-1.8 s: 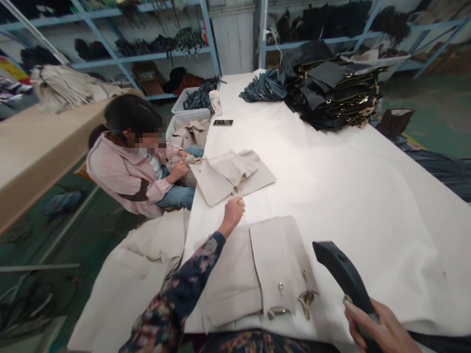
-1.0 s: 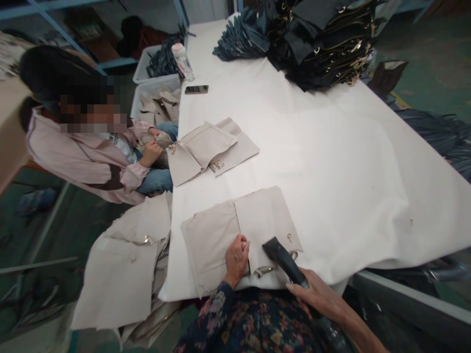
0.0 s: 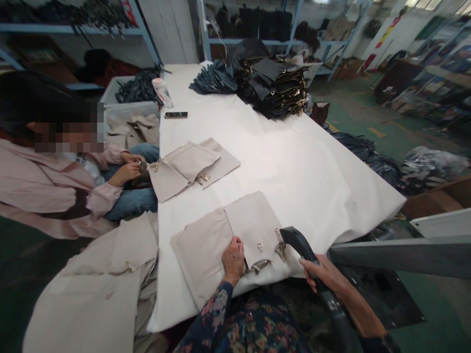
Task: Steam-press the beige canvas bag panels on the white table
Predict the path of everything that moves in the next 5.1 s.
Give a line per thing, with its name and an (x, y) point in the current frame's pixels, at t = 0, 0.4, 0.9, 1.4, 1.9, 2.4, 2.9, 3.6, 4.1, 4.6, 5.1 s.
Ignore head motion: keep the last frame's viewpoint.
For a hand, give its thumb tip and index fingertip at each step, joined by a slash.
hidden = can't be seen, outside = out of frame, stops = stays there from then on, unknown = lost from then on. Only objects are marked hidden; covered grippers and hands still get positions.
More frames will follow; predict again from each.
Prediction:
black handheld steamer nozzle: (304, 251) (297, 245) (311, 253) (317, 273) (326, 293) (334, 303) (278, 290) (259, 264) (277, 257) (244, 258) (229, 238)
beige canvas bag panel: (227, 245) (227, 245) (227, 245) (231, 246) (231, 245) (231, 283) (223, 303) (218, 293) (199, 274) (194, 271) (193, 273)
left hand: (241, 243)/(242, 243) (241, 243)/(242, 244) (240, 244)/(243, 244) (246, 245)/(249, 243) (244, 230)/(246, 235) (225, 229)/(233, 234) (229, 255)/(238, 242) (215, 251)/(223, 237) (162, 250)/(164, 239) (231, 266)/(232, 249) (228, 266)/(228, 248)
right hand: (297, 259)/(306, 270) (291, 244)/(297, 256) (306, 257)/(311, 269) (312, 287)/(318, 301) (320, 315)/(327, 336) (330, 343)/outside (284, 344)/(288, 335) (261, 303)/(269, 303) (272, 284)/(286, 293) (236, 270)/(250, 277) (222, 239)/(231, 246)

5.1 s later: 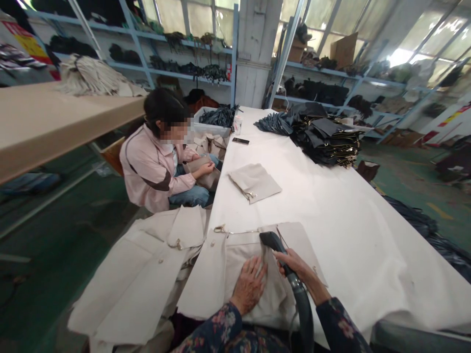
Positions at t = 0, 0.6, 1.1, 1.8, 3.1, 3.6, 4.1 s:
black handheld steamer nozzle: (281, 255) (287, 250) (311, 313) (317, 314) (292, 310) (302, 307) (314, 304)
beige canvas bag panel: (234, 275) (236, 274) (237, 271) (241, 274) (220, 256) (239, 209) (245, 253)
left hand: (265, 284)/(269, 266) (265, 282)/(269, 264) (263, 281)/(268, 264) (219, 281)/(222, 269) (204, 231)/(212, 218) (257, 254)/(271, 247) (248, 287)/(258, 279)
right hand: (275, 252)/(280, 263) (279, 245)/(284, 255) (310, 332)/(318, 351) (314, 337)/outside (295, 345)/(295, 351) unknown

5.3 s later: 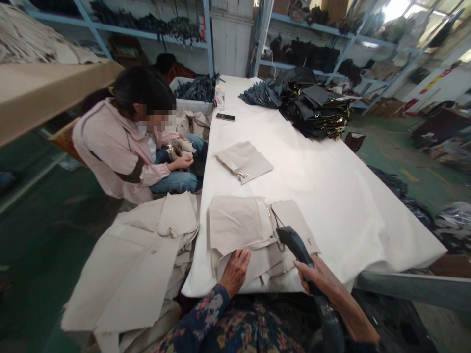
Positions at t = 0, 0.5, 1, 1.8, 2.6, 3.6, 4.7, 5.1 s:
black handheld steamer nozzle: (298, 250) (291, 249) (302, 241) (293, 236) (278, 233) (290, 222) (333, 257) (300, 267)
beige canvas bag panel: (240, 235) (238, 235) (239, 234) (242, 235) (246, 252) (253, 257) (241, 222) (238, 236)
left hand: (242, 265)/(251, 252) (243, 265)/(252, 252) (243, 262)/(252, 253) (251, 209)/(248, 207) (250, 216)/(254, 215) (248, 224)/(252, 220) (266, 249)/(272, 244) (248, 269)/(254, 266)
right hand: (292, 261)/(301, 271) (284, 256)/(291, 263) (293, 249)/(300, 259) (293, 251)/(296, 257) (280, 251)/(282, 254) (285, 235)/(289, 241) (328, 279)/(337, 294) (299, 286)/(305, 292)

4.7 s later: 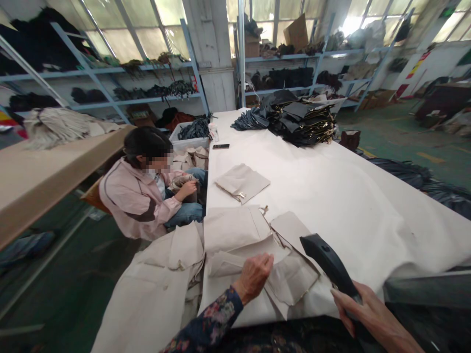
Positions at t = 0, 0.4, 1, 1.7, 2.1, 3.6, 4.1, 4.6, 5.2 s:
black handheld steamer nozzle: (330, 265) (303, 282) (285, 282) (296, 279) (304, 282) (286, 254) (293, 256) (293, 248) (316, 258)
beige canvas bag panel: (239, 243) (241, 258) (239, 251) (240, 253) (242, 258) (243, 256) (242, 257) (242, 259) (238, 243)
left hand: (268, 267)/(274, 261) (256, 293)/(262, 289) (259, 265)/(261, 261) (253, 256)/(255, 261) (215, 246)/(216, 251) (260, 247)/(262, 255) (260, 251)/(262, 258) (261, 264)/(260, 263) (255, 260)/(259, 262)
right hand: (327, 289)/(341, 307) (303, 304)/(312, 310) (285, 300)/(293, 305) (295, 299)/(305, 306) (303, 306)/(310, 312) (285, 269)/(292, 275) (293, 276)/(301, 283) (291, 262)/(299, 272) (315, 282)/(327, 299)

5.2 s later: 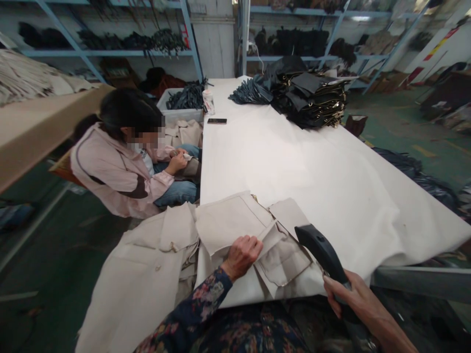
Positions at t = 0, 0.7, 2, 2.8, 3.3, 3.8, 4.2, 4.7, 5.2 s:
black handheld steamer nozzle: (322, 252) (289, 267) (309, 263) hidden hidden hidden (297, 273) (298, 273) (324, 282)
beige canvas bag panel: (235, 230) (238, 241) (228, 230) (235, 233) (229, 254) (230, 249) (227, 247) (203, 241) (203, 165)
left hand: (254, 248)/(257, 249) (262, 272)/(267, 270) (248, 260)/(251, 257) (218, 224)/(221, 228) (211, 263)/(214, 261) (203, 242)/(206, 241) (198, 242)/(200, 242) (176, 219)/(179, 221) (208, 143)/(208, 139)
right hand: (320, 278)/(330, 294) (289, 288)/(298, 292) (304, 284)/(316, 298) unknown

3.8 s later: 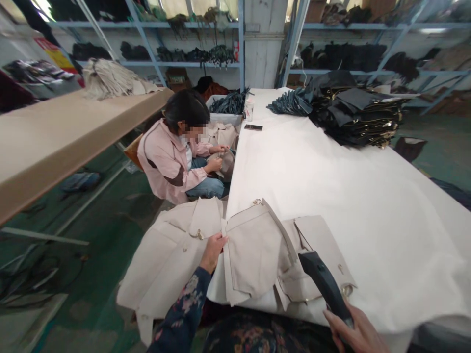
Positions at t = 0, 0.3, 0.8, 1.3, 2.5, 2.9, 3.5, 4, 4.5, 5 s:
black handheld steamer nozzle: hidden (326, 295) (327, 296) (358, 316) (394, 305) (383, 277) (390, 268) (392, 276) hidden hidden
beige canvas bag panel: (254, 251) (251, 248) (232, 236) (246, 167) (284, 172) stops
beige canvas bag panel: (312, 257) (312, 257) (312, 257) (312, 257) (330, 247) (333, 247) (332, 214) (310, 204) (314, 206) (337, 227)
left hand: (232, 237)/(233, 236) (227, 236)/(228, 236) (214, 210)/(215, 212) (256, 148)/(255, 145) (330, 260)/(330, 265) (332, 258)/(331, 265) (312, 216)/(312, 224) (297, 203)/(303, 199) (302, 197)/(303, 202) (305, 202)/(307, 203)

